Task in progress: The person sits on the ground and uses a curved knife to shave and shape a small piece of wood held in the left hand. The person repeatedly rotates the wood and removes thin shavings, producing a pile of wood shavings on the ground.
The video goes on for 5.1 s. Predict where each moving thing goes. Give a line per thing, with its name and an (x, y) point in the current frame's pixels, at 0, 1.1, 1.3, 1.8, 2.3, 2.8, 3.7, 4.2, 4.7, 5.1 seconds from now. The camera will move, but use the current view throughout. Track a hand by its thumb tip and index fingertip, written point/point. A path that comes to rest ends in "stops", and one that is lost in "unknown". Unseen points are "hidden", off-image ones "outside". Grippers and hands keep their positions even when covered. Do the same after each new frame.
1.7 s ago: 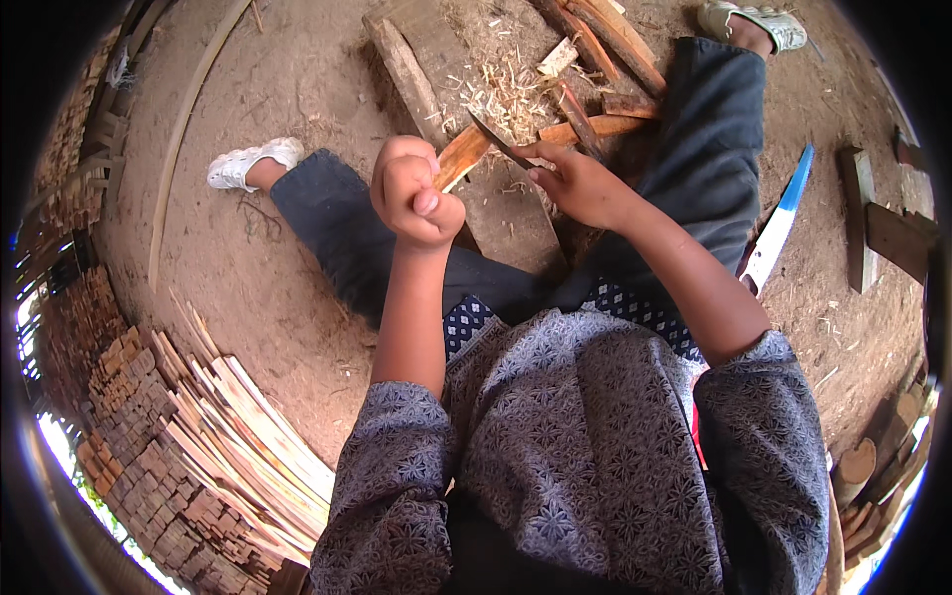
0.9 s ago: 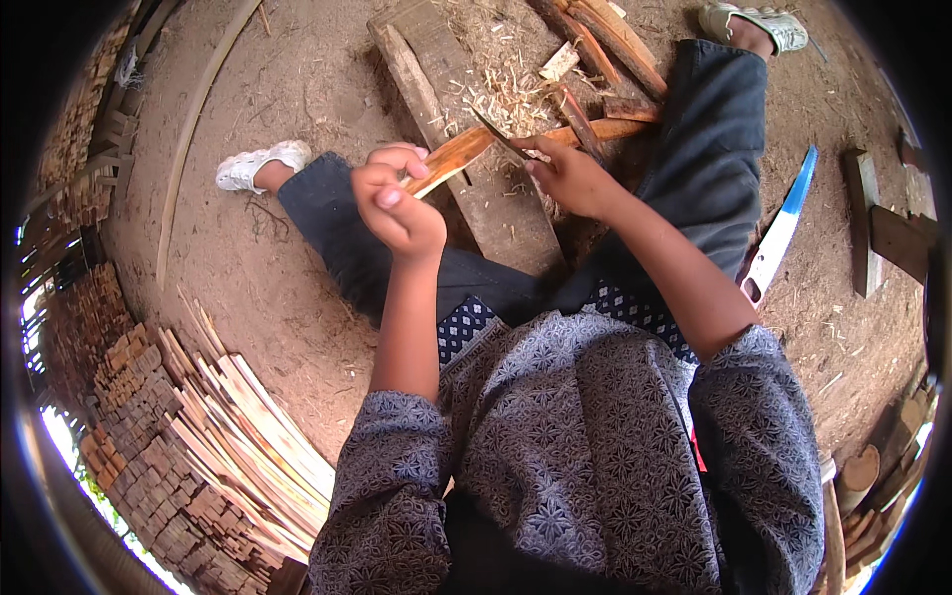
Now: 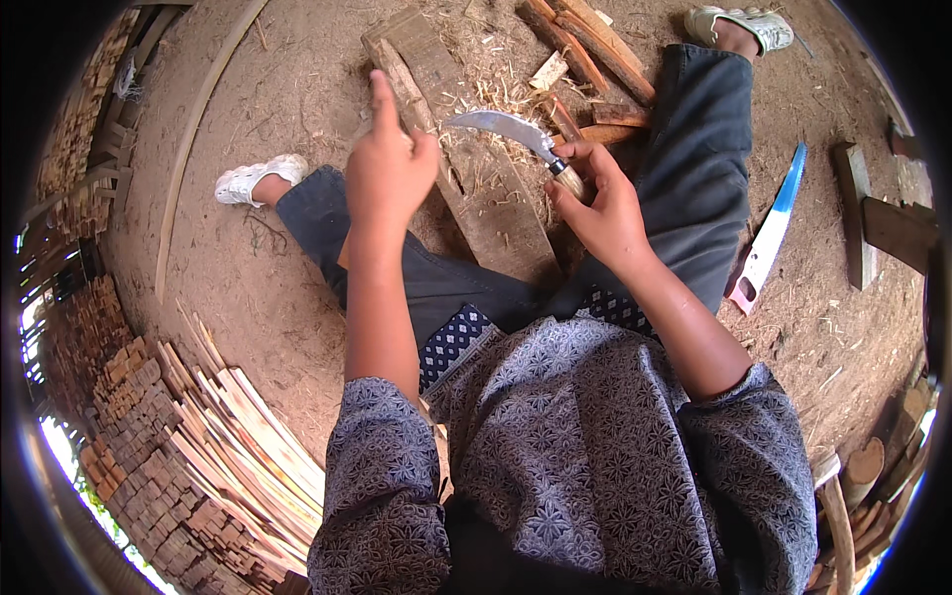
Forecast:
curved knife with wooden handle: (538, 144) (499, 173) (487, 187) (496, 172) (505, 174) (504, 176) (501, 169) (465, 186) (497, 164) (483, 183)
small orange-brown wood piece: (348, 248) (428, 187) (429, 184) (426, 184) (423, 185) (425, 172) (427, 179) (426, 172) (423, 189) (423, 188)
left hand: (417, 130)/(395, 85) (314, 224)/(376, 214) (316, 215)/(378, 204) (304, 218)/(365, 205) (347, 201)/(375, 205) (357, 161)/(386, 168) (372, 176)/(394, 184) (358, 168)/(386, 175) (359, 198)/(369, 148) (372, 187)/(375, 130)
right hand: (549, 186)/(559, 154) (501, 184)/(509, 193) (491, 199)/(500, 211) (498, 182)/(506, 196) (504, 187)/(510, 206) (509, 186)/(518, 204) (501, 176)/(514, 198) (465, 198)/(485, 216) (501, 173)/(512, 188) (486, 194)/(499, 208)

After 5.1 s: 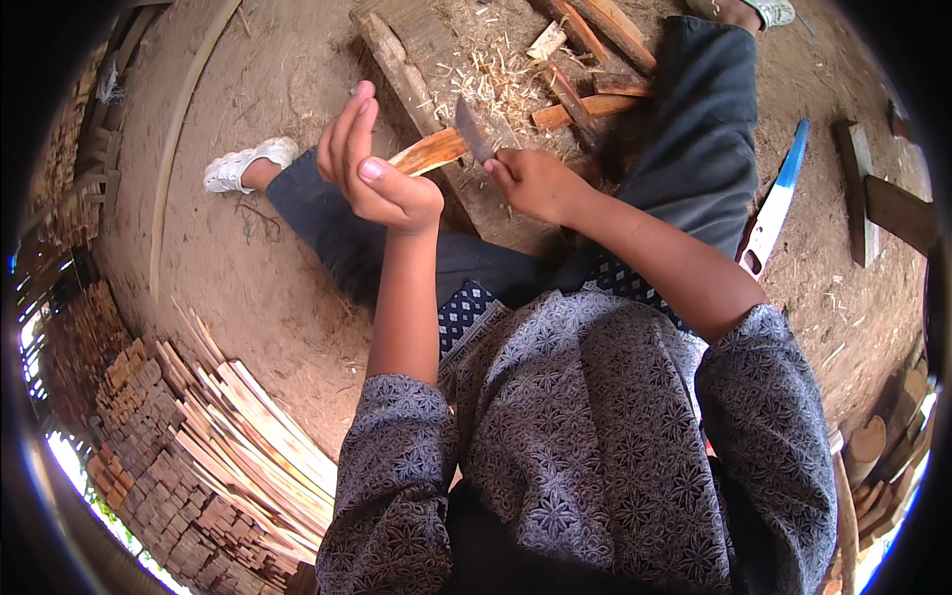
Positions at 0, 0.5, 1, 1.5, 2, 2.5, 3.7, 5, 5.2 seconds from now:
curved knife with wooden handle: (483, 153) (502, 127) (497, 126) (499, 132) (492, 147) (484, 132) (483, 139) (458, 178) (517, 159)
small orange-brown wood piece: (424, 155) (431, 158) (420, 156) (420, 158) (423, 150) (421, 149) (438, 140) (430, 138) (439, 146)
left hand: (369, 155)/(371, 96) (366, 189)/(315, 123) (357, 169)/(303, 113) (367, 166)/(330, 99) (374, 148)/(343, 77) (367, 150)/(341, 77) (403, 134)/(361, 57) (357, 136)/(311, 90) (387, 155)/(377, 109)
right hand: (487, 164)/(501, 178) (499, 138)/(510, 161) (498, 135)/(512, 146) (502, 139)/(520, 156) (496, 161)/(519, 172) (489, 145)/(506, 166) (486, 155)/(509, 183) (479, 190)/(493, 210) (524, 180)/(516, 166)

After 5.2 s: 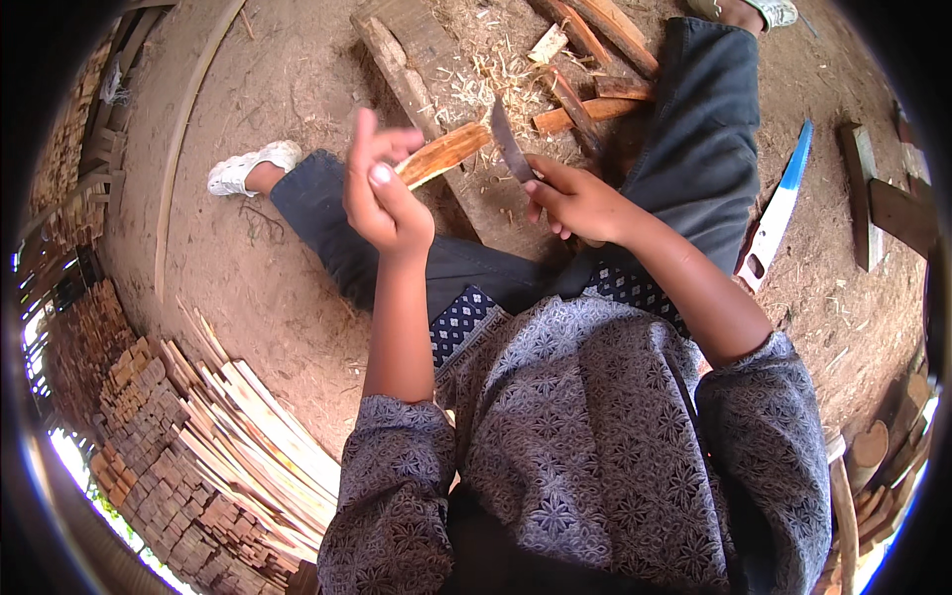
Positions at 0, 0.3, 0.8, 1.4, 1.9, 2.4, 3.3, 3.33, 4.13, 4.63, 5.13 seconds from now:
curved knife with wooden handle: (518, 165) (531, 173) (510, 111) (601, 107) (510, 173) (524, 118) (519, 174) (517, 182) (520, 135) (510, 150) (507, 142)
small orange-brown wood piece: (437, 156) (453, 179) (430, 171) (435, 170) (452, 180) (464, 176) (463, 199) (461, 197) (448, 184) stops
left hand: (385, 166)/(375, 119) (484, 215)/(434, 218) (471, 256)/(443, 230) (468, 243)/(446, 223) (508, 251)/(478, 234) (542, 238)/(500, 245) (535, 277)/(454, 234) (534, 273)/(451, 232) (503, 211)/(429, 189) (494, 222)/(403, 188) (506, 219)/(421, 175)
right hand: (524, 186)/(517, 172) (549, 197)/(531, 157) (538, 132)/(519, 109) (600, 113)/(595, 89) (538, 179)/(525, 169) (529, 126)/(531, 122) (535, 186)/(541, 180) (534, 191)/(540, 185) (535, 138)/(542, 129) (532, 159)/(538, 153) (525, 148)/(533, 142)

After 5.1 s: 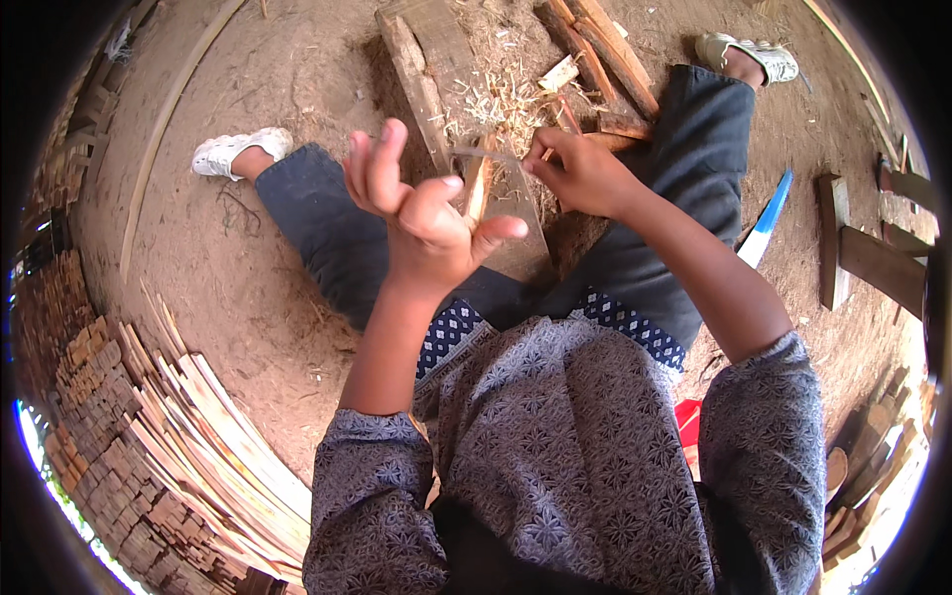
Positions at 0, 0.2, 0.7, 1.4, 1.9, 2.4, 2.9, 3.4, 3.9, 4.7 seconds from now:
curved knife with wooden handle: (515, 161) (522, 145) (493, 186) (508, 169) (528, 157) (478, 161) (523, 139) (503, 161) (545, 144) (522, 139)
small orange-brown wood piece: (476, 186) (456, 170) (470, 177) (453, 174) (468, 169) (468, 176) (471, 167) (484, 179) (478, 171) (494, 170)
left hand: (525, 234)/(451, 178) (483, 190)/(405, 147) (507, 211)/(418, 156) (474, 188)/(384, 138) (495, 189)/(410, 130) (506, 202)/(423, 137) (482, 209)/(447, 181) (543, 245)/(502, 250) (504, 206)/(479, 225) (558, 228)/(516, 242)
right hand: (532, 169)/(540, 164) (536, 149)/(545, 146) (513, 192)/(519, 186) (517, 180)/(529, 179) (533, 166)/(544, 165) (497, 168)/(512, 166) (527, 147)/(538, 149) (509, 165)/(531, 166) (544, 150)/(558, 147) (518, 146)/(539, 144)

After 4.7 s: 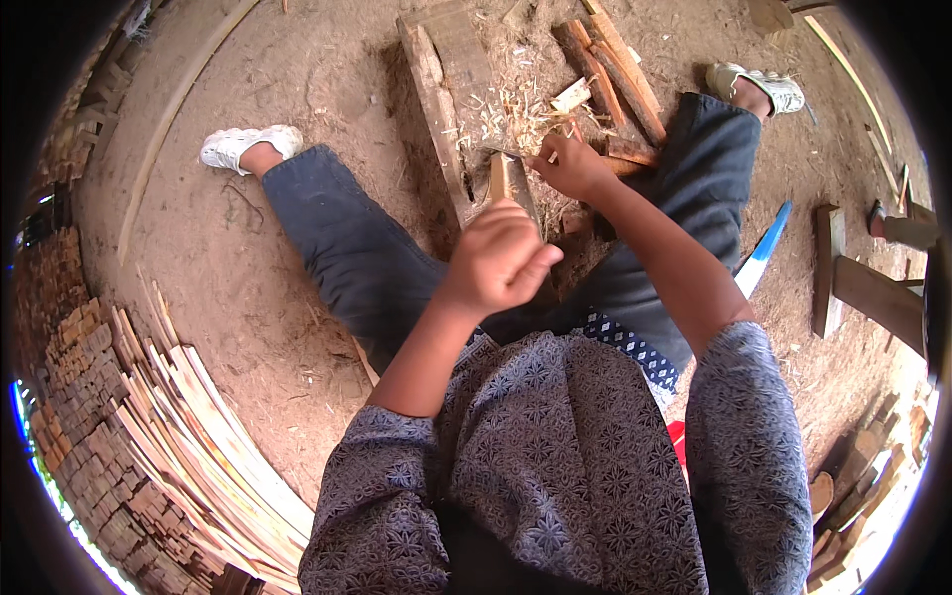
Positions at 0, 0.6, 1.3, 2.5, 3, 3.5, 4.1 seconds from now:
curved knife with wooden handle: (527, 159) (519, 184) (519, 156) (524, 179) (520, 150) (535, 204) (522, 189)
small orange-brown wood piece: (501, 190) (499, 209) (492, 199) (497, 199) (504, 193) (469, 220) (478, 159)
left hand: (561, 250)/(519, 261) (571, 286)/(525, 279) (563, 259)/(523, 278) (577, 269)/(536, 279) (590, 273)/(548, 280) (465, 274)/(434, 236) (464, 146)/(438, 129)
right hand: (522, 165)/(542, 165) (529, 188)/(545, 182) (523, 157)/(538, 150) (533, 185)/(564, 176) (521, 153)/(550, 153) (546, 226)/(543, 203) (555, 244)/(541, 181)

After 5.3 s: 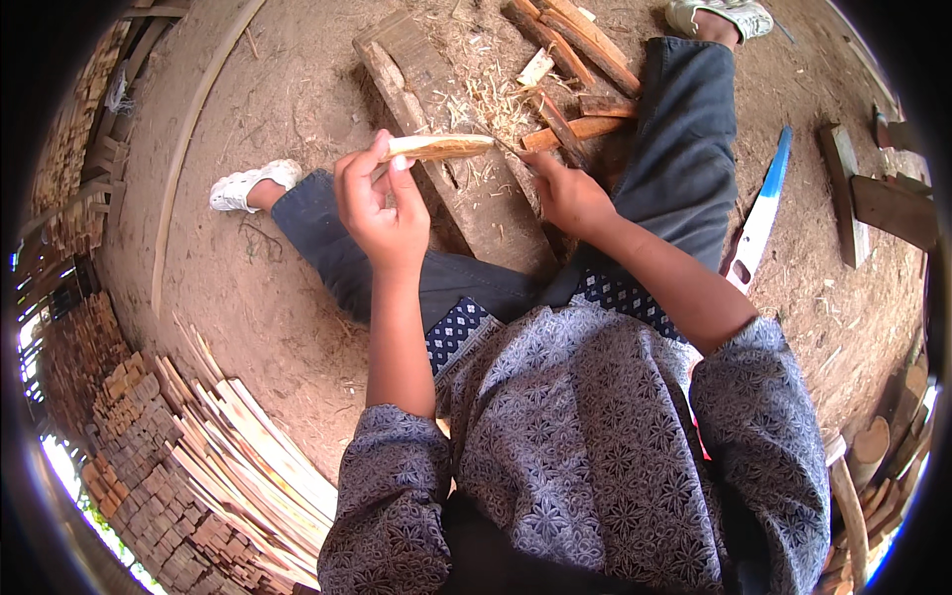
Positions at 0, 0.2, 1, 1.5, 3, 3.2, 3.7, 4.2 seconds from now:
curved knife with wooden handle: (521, 156) (516, 155) (503, 118) (509, 157) (492, 122) (490, 164) (527, 150) (506, 154)
small orange-brown wood piece: (437, 147) (437, 149) (450, 131) (454, 150) (448, 155) (442, 158) (412, 164) (473, 193)
left hand: (398, 159)/(385, 137) (406, 159)/(392, 137) (436, 129)/(425, 101) (430, 161)/(422, 136) (426, 170)/(419, 167) (425, 172)/(418, 169) (363, 184)/(340, 176) (394, 131)/(403, 118)
right hand: (531, 181)/(523, 163) (532, 174)/(523, 155) (518, 150)/(509, 126) (531, 178)/(522, 159) (518, 172)/(511, 143) (517, 187)/(510, 162) (538, 178)/(538, 151) (504, 222)/(513, 193)

